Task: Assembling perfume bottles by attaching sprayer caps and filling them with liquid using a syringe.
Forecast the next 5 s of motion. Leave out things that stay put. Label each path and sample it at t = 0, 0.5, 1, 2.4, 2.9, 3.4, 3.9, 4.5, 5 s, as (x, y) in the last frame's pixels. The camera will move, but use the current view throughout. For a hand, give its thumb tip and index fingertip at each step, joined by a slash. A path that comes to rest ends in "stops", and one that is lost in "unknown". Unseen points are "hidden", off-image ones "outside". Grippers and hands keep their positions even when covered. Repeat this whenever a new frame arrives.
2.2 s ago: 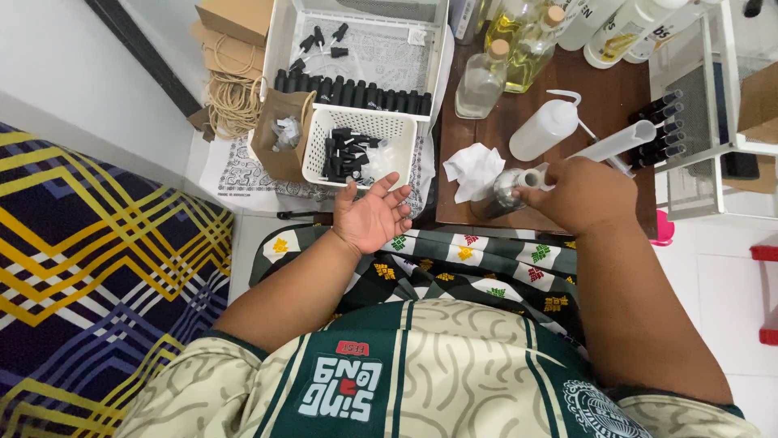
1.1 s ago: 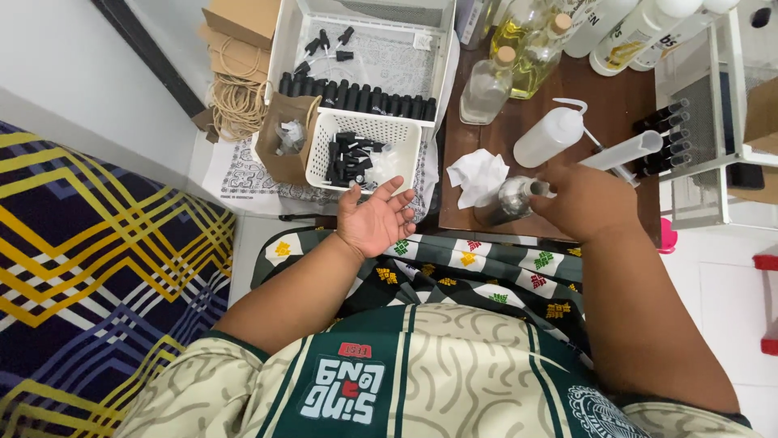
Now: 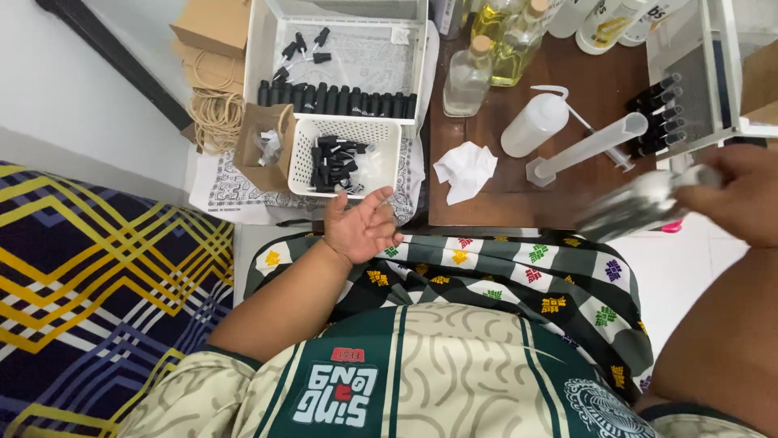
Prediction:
silver aluminium bottle: (638, 204) (670, 94) (612, 70) stops
clear plastic syringe: (614, 152) (614, 152) (614, 152) (615, 150) (607, 151) (506, 191) (504, 190) (512, 195) (512, 195)
translucent plastic measuring cylinder: (588, 147) (588, 147) (588, 147) (588, 147) (588, 147) (588, 147) (588, 147) (589, 147) (483, 173)
left hand: (344, 195)/(390, 193) (358, 195)/(406, 209) (364, 187)/(414, 203) (376, 196)/(423, 206) (339, 195)/(388, 189) (308, 196)/(368, 183) (316, 192)/(376, 182) (336, 191)/(387, 189) (371, 216)/(414, 200)
right hand: (674, 192)/(690, 186) (697, 88)/(720, 84) (630, 70)/(649, 74) (611, 168)/(612, 170) (600, 170)/(611, 160) (508, 200)/(514, 192) (503, 188)/(513, 177) (580, 148)/(595, 141) (487, 180)/(491, 169)

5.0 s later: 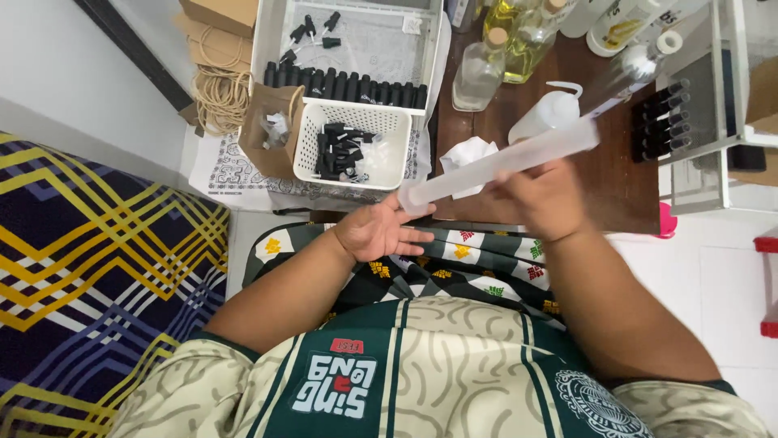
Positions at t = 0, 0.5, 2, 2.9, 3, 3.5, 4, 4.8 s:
translucent plastic measuring cylinder: (498, 165) (471, 168) (460, 148) (457, 162) (456, 162) (454, 162) (452, 165) (447, 165)
white squeeze wash bottle: (546, 118) (546, 118) (640, 91) (677, 78) (682, 77) (703, 73) (667, 82) (705, 73)
left hand: (378, 206)/(420, 193) (389, 207)/(398, 189) (379, 199)/(412, 195) stops
right hand: (497, 175)/(501, 165) (480, 177)/(483, 159) (604, 105)/(651, 67) (653, 71)/(725, 49) (657, 72)/(734, 44) (667, 69)/(772, 31) (659, 90)/(711, 50) (677, 82)/(751, 47)

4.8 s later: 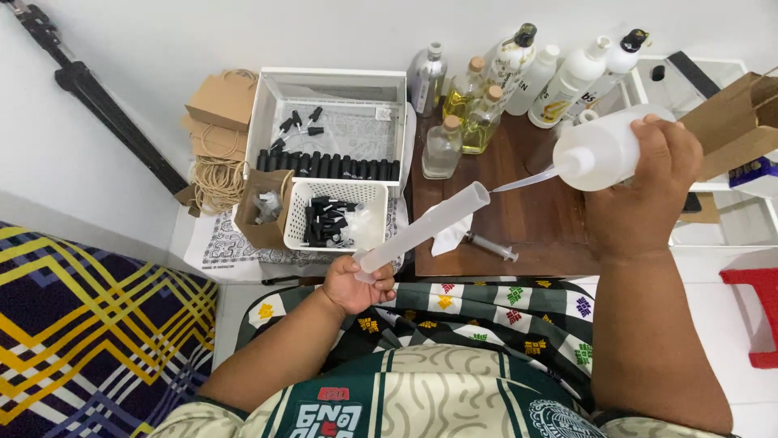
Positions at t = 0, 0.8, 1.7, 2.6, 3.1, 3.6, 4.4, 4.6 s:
translucent plastic measuring cylinder: (423, 229) (432, 228) (441, 230) (438, 235) (425, 220) (424, 224) (546, 239) (532, 229)
white squeeze wash bottle: (608, 148) (588, 155) (597, 161) (532, 178) (539, 215) (544, 211) (551, 208) (551, 208)
left hand: (359, 269)/(392, 259) (361, 272)/(394, 261) (363, 270)/(389, 259) (358, 275)/(385, 262) (364, 267)/(400, 261) (389, 270)/(423, 259) (425, 273)/(426, 260) (401, 270)/(406, 259)
right hand: (594, 154)/(636, 129) (583, 156)/(616, 133) (550, 205)/(570, 171) (514, 186)/(543, 164) (519, 220)/(544, 208) (543, 220)/(580, 209) (526, 248)/(540, 233) (518, 238)/(529, 229)

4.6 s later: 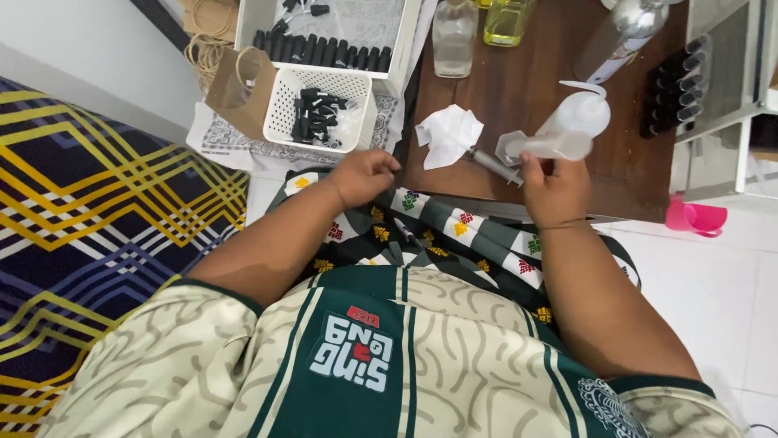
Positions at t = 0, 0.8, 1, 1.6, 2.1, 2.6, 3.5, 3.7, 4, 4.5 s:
translucent plastic measuring cylinder: (546, 146) (530, 129) (524, 129) (516, 124) (516, 117) (524, 125) (522, 127) (520, 128) (540, 126) (524, 107)
small black perfume bottle: hidden hidden hidden hidden hidden hidden hidden (343, 49) (355, 50) (360, 181)
left hand: (390, 177)/(398, 167) (326, 132)/(321, 116) (330, 136)/(327, 119) (322, 121)/(322, 115) (317, 120)/(312, 112) (325, 107)/(320, 97) (337, 57)/(336, 61) (341, 50)/(334, 46) (353, 51)/(353, 34) (352, 180)/(388, 147)
right hand: (525, 156)/(543, 145) (512, 148)/(519, 148) (505, 149)/(516, 149) (492, 142)/(507, 138) (495, 136)/(510, 126) (507, 144)/(517, 127) (504, 143)/(516, 118) (506, 143)/(515, 122) (521, 131)/(540, 103) (497, 127)/(517, 81)

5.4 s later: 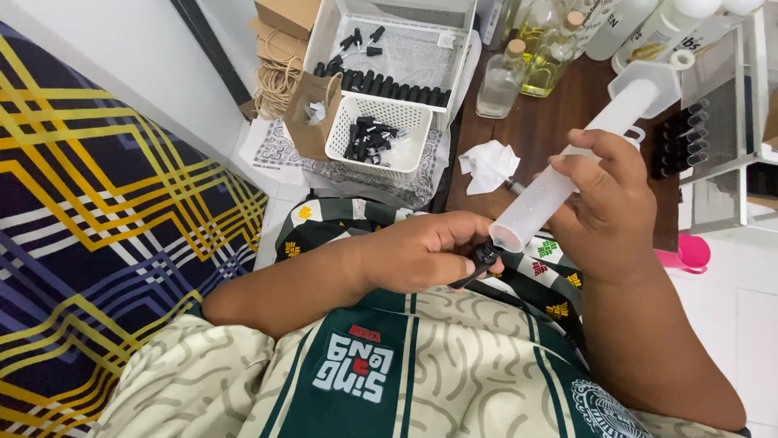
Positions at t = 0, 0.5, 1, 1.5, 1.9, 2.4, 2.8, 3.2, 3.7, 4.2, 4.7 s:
translucent plastic measuring cylinder: (577, 158) (598, 154) (612, 157) (614, 160) (614, 159) (621, 149) (588, 156) (537, 153) (572, 145) (580, 125) (574, 118)
small black perfume bottle: (477, 263) (484, 267) (489, 274) (488, 276) (486, 277) (477, 266) (446, 239) (432, 214) (402, 193) (381, 166) (363, 160)
left hand: (471, 264)/(510, 243) (476, 269)/(518, 249) (478, 276)/(524, 257) (475, 279)/(522, 262) (472, 281)/(519, 265) (468, 275)/(509, 258) (452, 251)/(476, 236) (439, 223)/(449, 202) (414, 202)/(414, 180) (390, 173)/(387, 153) (372, 164)/(366, 148)
right hand: (548, 173)/(557, 162) (569, 170)/(568, 167) (574, 177)/(576, 179) (574, 178)/(577, 179) (569, 177)/(573, 183) (573, 178)/(564, 180) (506, 195)/(500, 210) (521, 163)/(529, 141) (562, 143)/(578, 131) (572, 122)/(595, 113) (600, 93)/(620, 85)

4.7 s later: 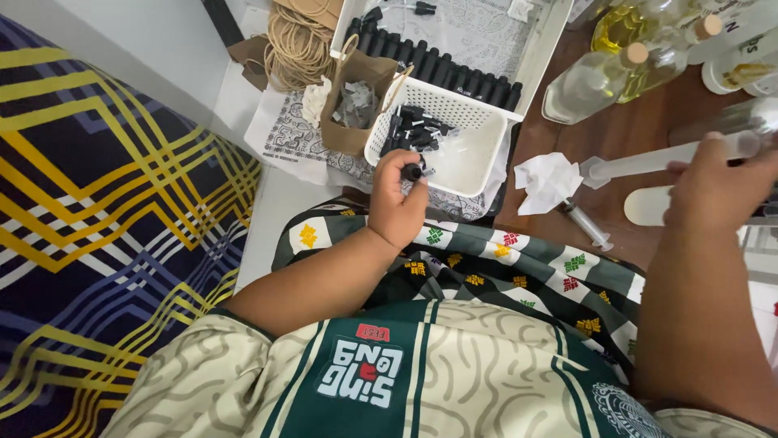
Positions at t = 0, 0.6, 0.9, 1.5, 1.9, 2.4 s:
left hand: (420, 180)/(416, 159) (406, 179)/(399, 165) stops
right hand: (720, 140)/(745, 133) (480, 151)/(482, 148) (449, 153)/(451, 159) (444, 149)/(448, 148) (440, 138)/(445, 136) (454, 145)/(455, 150)

